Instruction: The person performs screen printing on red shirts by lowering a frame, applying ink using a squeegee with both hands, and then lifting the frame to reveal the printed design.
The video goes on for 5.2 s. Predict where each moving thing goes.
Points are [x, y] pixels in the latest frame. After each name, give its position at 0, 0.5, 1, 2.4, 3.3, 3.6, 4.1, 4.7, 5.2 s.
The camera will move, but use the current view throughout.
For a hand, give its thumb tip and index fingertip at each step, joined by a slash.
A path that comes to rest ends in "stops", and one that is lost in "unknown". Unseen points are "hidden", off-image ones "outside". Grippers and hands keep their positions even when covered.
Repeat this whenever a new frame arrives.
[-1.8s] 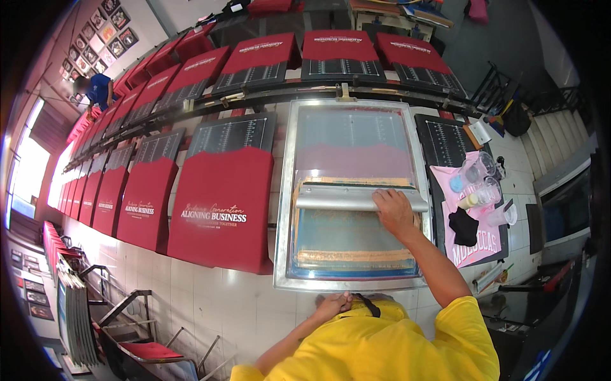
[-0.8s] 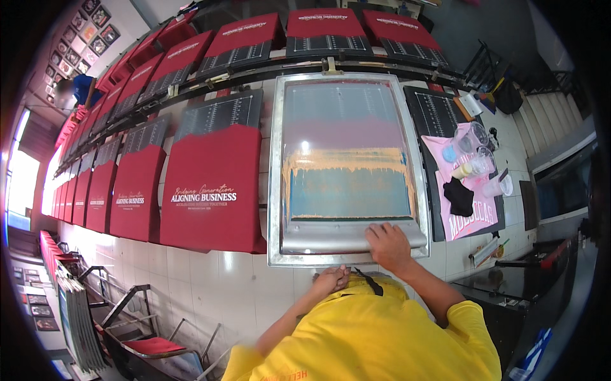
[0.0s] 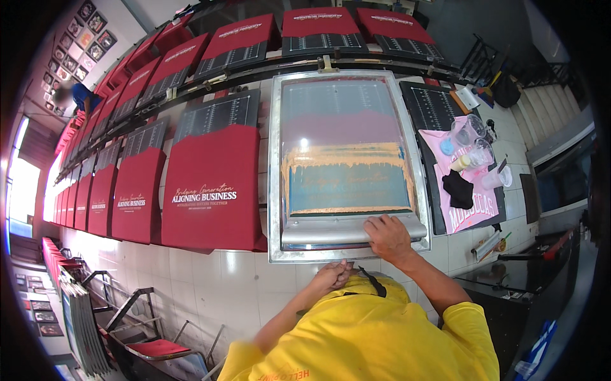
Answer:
aluminum screen printing frame: [344, 158] [344, 158] [344, 158] [344, 158] [341, 154] [328, 152] [232, 170] [217, 166] [219, 165]
squeegee with silver handle: [351, 229] [346, 229] [353, 234] [349, 241] [352, 245] [337, 251] [236, 257] [220, 242] [219, 244]
left hand: [345, 260]/[349, 271] [297, 242]/[299, 226] [294, 244]/[302, 228] [297, 254]/[303, 237] [269, 223]/[270, 223] [251, 227]/[253, 225] [174, 232]/[178, 230] [165, 220]/[169, 220] [167, 223]/[171, 224]
right hand: [373, 235]/[371, 230] [387, 230]/[380, 216] [407, 237]/[403, 225] [393, 255]/[399, 233] [429, 204]/[427, 205] [426, 211]/[423, 210] [322, 224]/[324, 218] [293, 210]/[298, 205] [291, 212]/[296, 208]

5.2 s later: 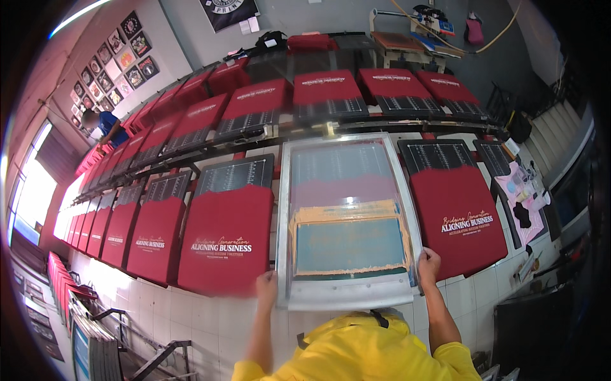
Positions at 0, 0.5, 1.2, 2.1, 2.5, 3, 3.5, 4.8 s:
squeegee with silver handle: [351, 291] [346, 293] [351, 292] [347, 232] [349, 290] [349, 292] [344, 293] [350, 293]
left hand: [275, 274]/[276, 275] [293, 305]/[291, 289] [297, 302]/[305, 289] [291, 241]/[300, 230] [292, 303]/[302, 288] [296, 312]/[303, 291] outside/[432, 361] [267, 248]/[266, 242]
right hand: [423, 251]/[423, 248] [398, 299]/[399, 277] [403, 295]/[400, 287] [397, 236]/[395, 228] [396, 293]/[394, 282] [382, 313]/[391, 285] [394, 281]/[397, 264] [423, 265]/[426, 256]

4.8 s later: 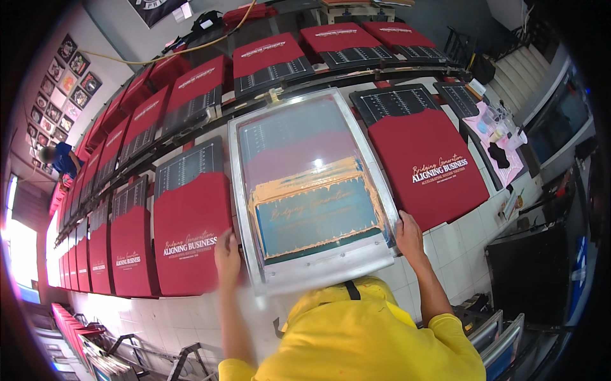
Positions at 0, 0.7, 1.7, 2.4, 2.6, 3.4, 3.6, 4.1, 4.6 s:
aluminum screen printing frame: [305, 183] [307, 182] [206, 213] [204, 211] [199, 213] stops
squeegee with silver handle: [327, 266] [331, 268] [219, 288] [215, 288] [211, 287] [199, 284] [192, 279] [190, 232] [188, 225]
left hand: [232, 236]/[231, 230] [245, 254]/[246, 252] [166, 269]/[169, 267] [164, 268]/[168, 268] [161, 268]/[163, 268] [205, 308]/[215, 311] [205, 302]/[217, 306] [206, 299]/[212, 306] [206, 301]/[209, 310]
right hand: [400, 222]/[402, 212] [401, 210]/[399, 212] [277, 247]/[280, 250] [274, 250]/[277, 252] [267, 248]/[270, 251] [213, 291]/[204, 281] [207, 285]/[202, 279] [203, 234]/[199, 232] [204, 229]/[197, 224]

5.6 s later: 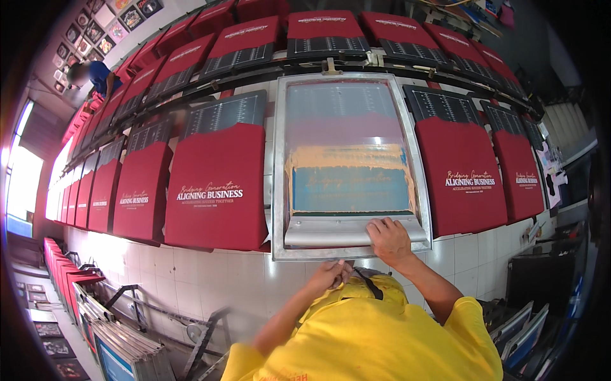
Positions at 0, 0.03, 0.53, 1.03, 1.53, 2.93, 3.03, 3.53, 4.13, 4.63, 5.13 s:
aluminum screen printing frame: [347, 158] [347, 158] [347, 158] [347, 158] [347, 158] [346, 157] [348, 157] [346, 156] [247, 167] [222, 164] [219, 164]
squeegee with silver handle: [353, 231] [354, 231] [352, 229] [353, 238] [350, 169] [352, 244] [352, 245] [353, 247] [250, 256] [224, 242] [221, 242]
left hand: [342, 262]/[346, 267] [341, 262]/[345, 265] [297, 236]/[301, 225] [293, 242]/[303, 227] [291, 174]/[297, 168] [269, 224]/[269, 222] [271, 223]/[270, 223] [269, 221]/[270, 221] [185, 230]/[189, 229] [169, 220]/[172, 219] [167, 220]/[171, 221]
right hand: [374, 237]/[374, 229] [374, 237]/[374, 230] [406, 232]/[403, 222] [405, 238]/[403, 229] [403, 172]/[400, 170] [428, 207]/[429, 201] [428, 206]/[428, 204] [432, 209]/[430, 217] [339, 224]/[340, 234] [300, 212]/[301, 218] [297, 213]/[299, 217]

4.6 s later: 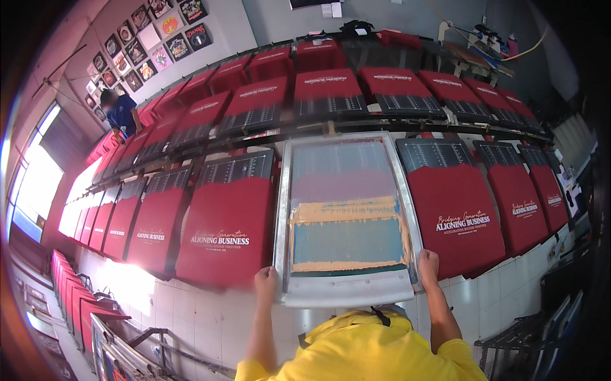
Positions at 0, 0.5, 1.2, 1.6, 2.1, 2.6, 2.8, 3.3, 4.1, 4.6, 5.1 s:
aluminum screen printing frame: [346, 210] [344, 209] [344, 211] [344, 211] [344, 211] [344, 211] [344, 211] [344, 211] [344, 211] [331, 206] [252, 222]
squeegee with silver handle: [349, 289] [346, 289] [345, 290] [347, 276] [346, 273] [344, 219] [346, 246] [344, 287] [343, 294] [329, 293] [249, 298]
left hand: [271, 268]/[271, 268] [271, 268]/[272, 269] [292, 307]/[298, 290] [292, 286]/[299, 275] [295, 279]/[300, 269] [290, 226]/[296, 220] [290, 252]/[298, 243] [291, 304]/[300, 287] [259, 272]/[262, 275] [252, 265]/[258, 269] [190, 269]/[195, 272]
right hand: [423, 251]/[420, 257] [421, 252]/[418, 256] [399, 303]/[396, 281] [401, 281]/[396, 267] [398, 276]/[394, 265] [394, 220]/[392, 214] [400, 250]/[397, 241] [382, 306]/[389, 283] [414, 255]/[414, 253] [409, 257]/[407, 262] [328, 272]/[329, 277]

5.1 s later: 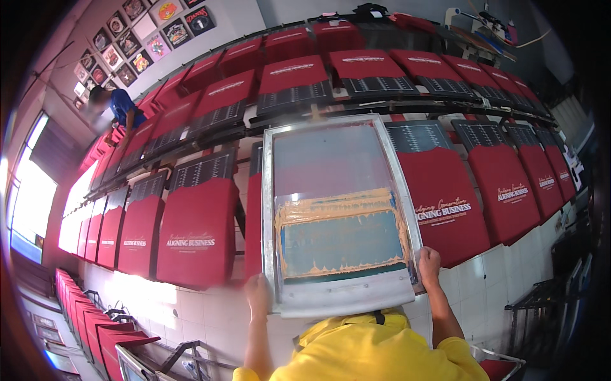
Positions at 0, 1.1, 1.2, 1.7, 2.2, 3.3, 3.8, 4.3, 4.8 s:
aluminum screen printing frame: [336, 208] [307, 201] [311, 204] [306, 206] [311, 204] [304, 205] stops
squeegee with silver handle: [347, 294] [312, 283] [313, 284] [308, 288] [309, 288] [303, 253] [304, 216] [302, 215] [300, 230]
left hand: [260, 276]/[264, 278] [236, 263]/[239, 266] [237, 265]/[240, 268] [234, 265]/[237, 272] [225, 272]/[223, 273] [306, 299]/[317, 307] [306, 301]/[310, 312] stops
right hand: [424, 249]/[421, 255] [389, 245]/[387, 249] [389, 245]/[387, 250] [383, 245]/[382, 247] [376, 250]/[380, 239] [325, 264]/[319, 252] [325, 226]/[318, 215] [320, 222]/[315, 214] [324, 235]/[324, 226]

